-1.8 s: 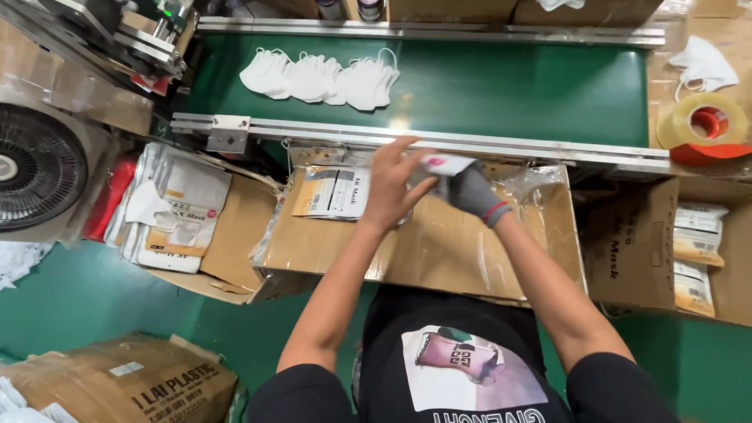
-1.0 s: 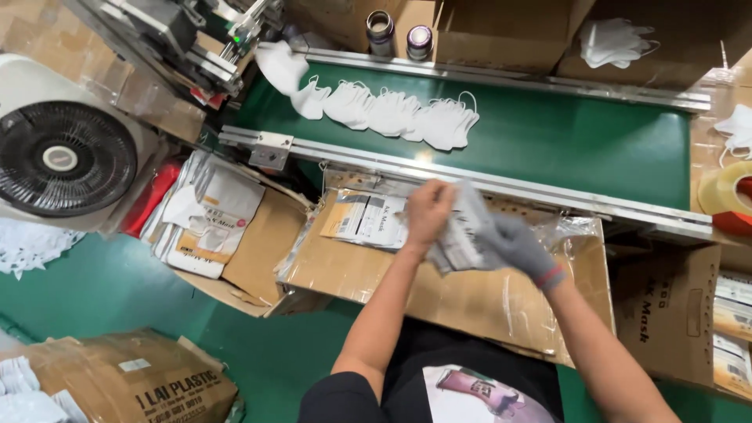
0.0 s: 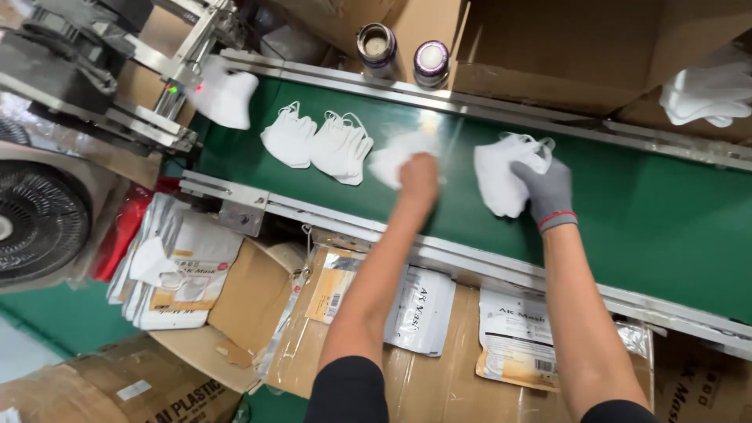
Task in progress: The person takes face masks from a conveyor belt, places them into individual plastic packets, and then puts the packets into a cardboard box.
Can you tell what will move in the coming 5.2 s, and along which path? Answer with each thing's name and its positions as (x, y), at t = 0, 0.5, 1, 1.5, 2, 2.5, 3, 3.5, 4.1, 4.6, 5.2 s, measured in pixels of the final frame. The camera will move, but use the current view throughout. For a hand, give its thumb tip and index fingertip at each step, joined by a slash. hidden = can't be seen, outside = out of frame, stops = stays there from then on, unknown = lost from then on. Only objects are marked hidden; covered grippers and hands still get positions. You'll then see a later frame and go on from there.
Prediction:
white and orange mask packet: (394, 303) (394, 303) (394, 303) (394, 303) (394, 303) (394, 303) (394, 303) (400, 293) (396, 289) (402, 314) (470, 306)
stack of white face masks: (508, 174) (491, 174) (532, 175) (452, 200) (435, 234) (467, 293) (458, 307) (465, 322) (471, 327) (444, 358) outside
left hand: (428, 169)/(430, 171) (380, 148)/(377, 150) (352, 144)/(351, 144) (440, 227)/(426, 178) (436, 232)/(398, 184) (393, 296)/(395, 296) (399, 280)/(398, 277) (407, 264)/(407, 261) (404, 282)/(405, 280) (404, 308)/(405, 306) (466, 332)/(471, 312)
right hand: (516, 167)/(519, 153) (503, 165)/(509, 152) (539, 168)/(544, 150) (458, 210)/(464, 165) (441, 238)/(448, 197) (479, 243)/(488, 218) (473, 277)/(484, 257) (485, 288)/(494, 264) (489, 289)/(498, 267) (454, 309)/(460, 296) (491, 322)/(502, 283)

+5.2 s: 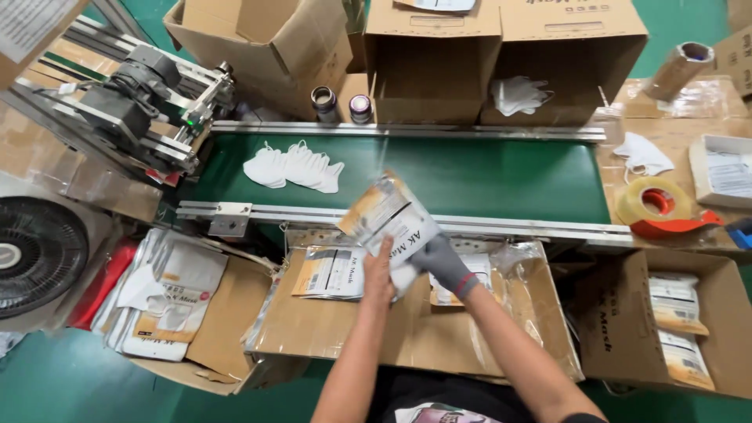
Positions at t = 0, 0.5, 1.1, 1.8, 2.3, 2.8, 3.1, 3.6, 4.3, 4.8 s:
white and orange mask packet: (390, 223) (431, 272) (432, 282) (529, 252) (444, 287) stops
stack of white face masks: (296, 168) (296, 168) (296, 168) (296, 168) (296, 168) (296, 168) (353, 142) (363, 131) (390, 154) (404, 173)
left hand: (390, 237)/(392, 230) (429, 249)/(421, 236) (419, 245)/(414, 251) (421, 258)/(425, 267) (417, 237)/(416, 234) (357, 175)/(340, 166) (361, 189)/(353, 182) (378, 182)/(373, 180) (385, 190)/(377, 189) (397, 220)/(381, 201)
right hand: (413, 251)/(415, 226) (437, 264)/(434, 248) (421, 253)/(428, 254) (545, 257)/(539, 232) (448, 235)/(456, 226) (429, 176)/(436, 195) (360, 180)/(368, 177) (380, 173)/(382, 167) (407, 198)/(408, 183) (437, 207)/(444, 195)

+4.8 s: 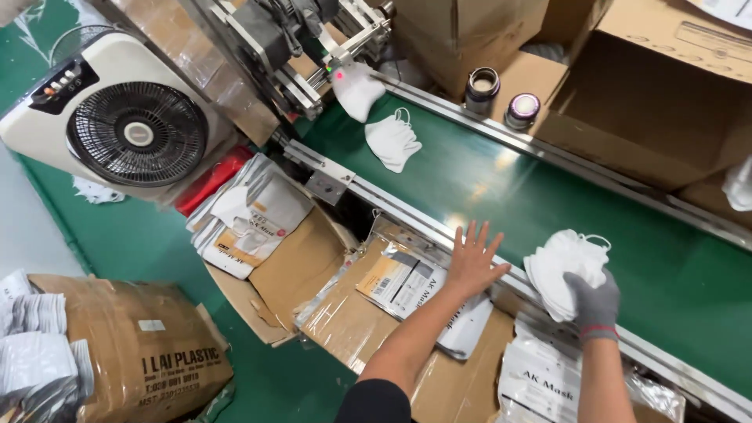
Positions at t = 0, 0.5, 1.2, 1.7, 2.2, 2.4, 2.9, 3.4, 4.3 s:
stack of white face masks: (564, 270) (557, 255) (495, 220) (498, 219) (492, 238) (495, 236) (509, 239) (682, 233) (541, 273)
left hand: (507, 267)/(498, 233) (440, 172)/(429, 155) (477, 235)/(473, 223) (486, 239)/(477, 181) (483, 208)/(485, 203) (479, 234)/(483, 221) (504, 257)/(508, 228) (433, 268)/(429, 272) (531, 278)/(534, 269)
right hand: (566, 275)/(582, 262) (562, 273)/(577, 261) (498, 228)/(505, 211) (500, 242)/(511, 210) (500, 245)/(509, 219) (502, 241)/(510, 215) (500, 255)/(521, 222) (598, 252)/(622, 231) (532, 290)/(541, 262)

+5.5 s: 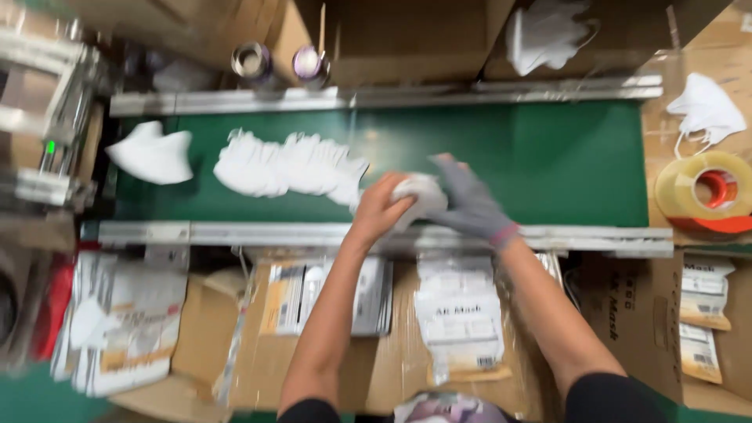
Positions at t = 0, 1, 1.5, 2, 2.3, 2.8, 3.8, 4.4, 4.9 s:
white and orange mask packet: (327, 297) (328, 289) (311, 324) (379, 300) (406, 326) (398, 353) (446, 290) stops
stack of white face masks: (417, 197) (390, 275) (363, 293) (411, 348) hidden hidden hidden hidden hidden
stack of white face masks: (291, 167) (291, 167) (291, 167) (291, 167) (291, 167) (291, 167) (291, 167) (371, 163) (402, 166)
left hand: (414, 199)/(413, 180) (325, 278)/(325, 276) (335, 316)/(333, 312) (383, 355)/(389, 323) (397, 367)/(393, 353) (390, 350)/(390, 338) (322, 251)/(318, 241) (329, 174)/(307, 173) (381, 185)/(363, 163)
right hand: (427, 211)/(432, 161) (394, 278)/(396, 259) (363, 297)/(372, 276) (413, 349)/(408, 300) (419, 346)/(414, 320) (413, 366)/(419, 353) (486, 258)/(500, 245) (395, 152)/(402, 144) (422, 160)/(425, 145)

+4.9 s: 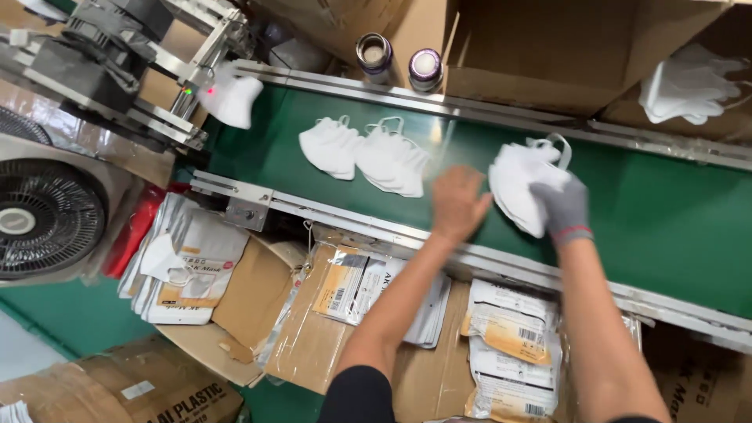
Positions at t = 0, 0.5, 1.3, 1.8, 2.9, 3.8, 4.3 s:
white and orange mask packet: (378, 298) (378, 298) (378, 298) (378, 298) (387, 289) (480, 255) (479, 324)
stack of white face masks: (526, 186) (521, 176) (450, 186) (448, 222) (450, 303) (459, 408) hidden
left hand: (488, 199)/(477, 174) (453, 170)/(433, 150) (439, 200)/(425, 175) (437, 237)/(429, 184) (388, 287)/(386, 282) (445, 365)/(432, 349) (438, 366)/(417, 352)
right hand: (533, 185)/(538, 171) (532, 175)/(538, 159) (461, 207)/(452, 183) (459, 232)/(462, 186) (469, 278)/(465, 264) (469, 333)/(467, 325) (481, 362)/(480, 350)

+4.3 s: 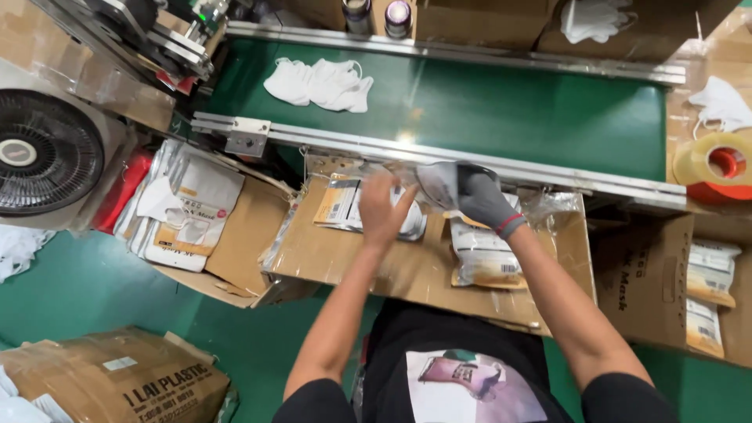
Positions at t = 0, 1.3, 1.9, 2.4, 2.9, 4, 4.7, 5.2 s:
white and orange mask packet: (444, 186) (462, 208) (500, 217) (491, 200) stops
stack of white face masks: (321, 85) (321, 85) (321, 85) (321, 85) (459, 97) (463, 120) stops
left hand: (414, 187)/(398, 182) (434, 169)/(432, 174) (441, 186)/(435, 177) (468, 129)/(460, 110) (441, 104)/(436, 89) (432, 119)/(414, 100) (428, 117)/(411, 102) (429, 120)/(416, 107)
right hand: (447, 194)/(445, 186) (453, 218)/(466, 221) (509, 218)/(534, 202) (484, 157)/(485, 160) (467, 100)/(469, 95) (469, 122)/(469, 115) (473, 126)/(478, 116) (476, 126)/(483, 117)

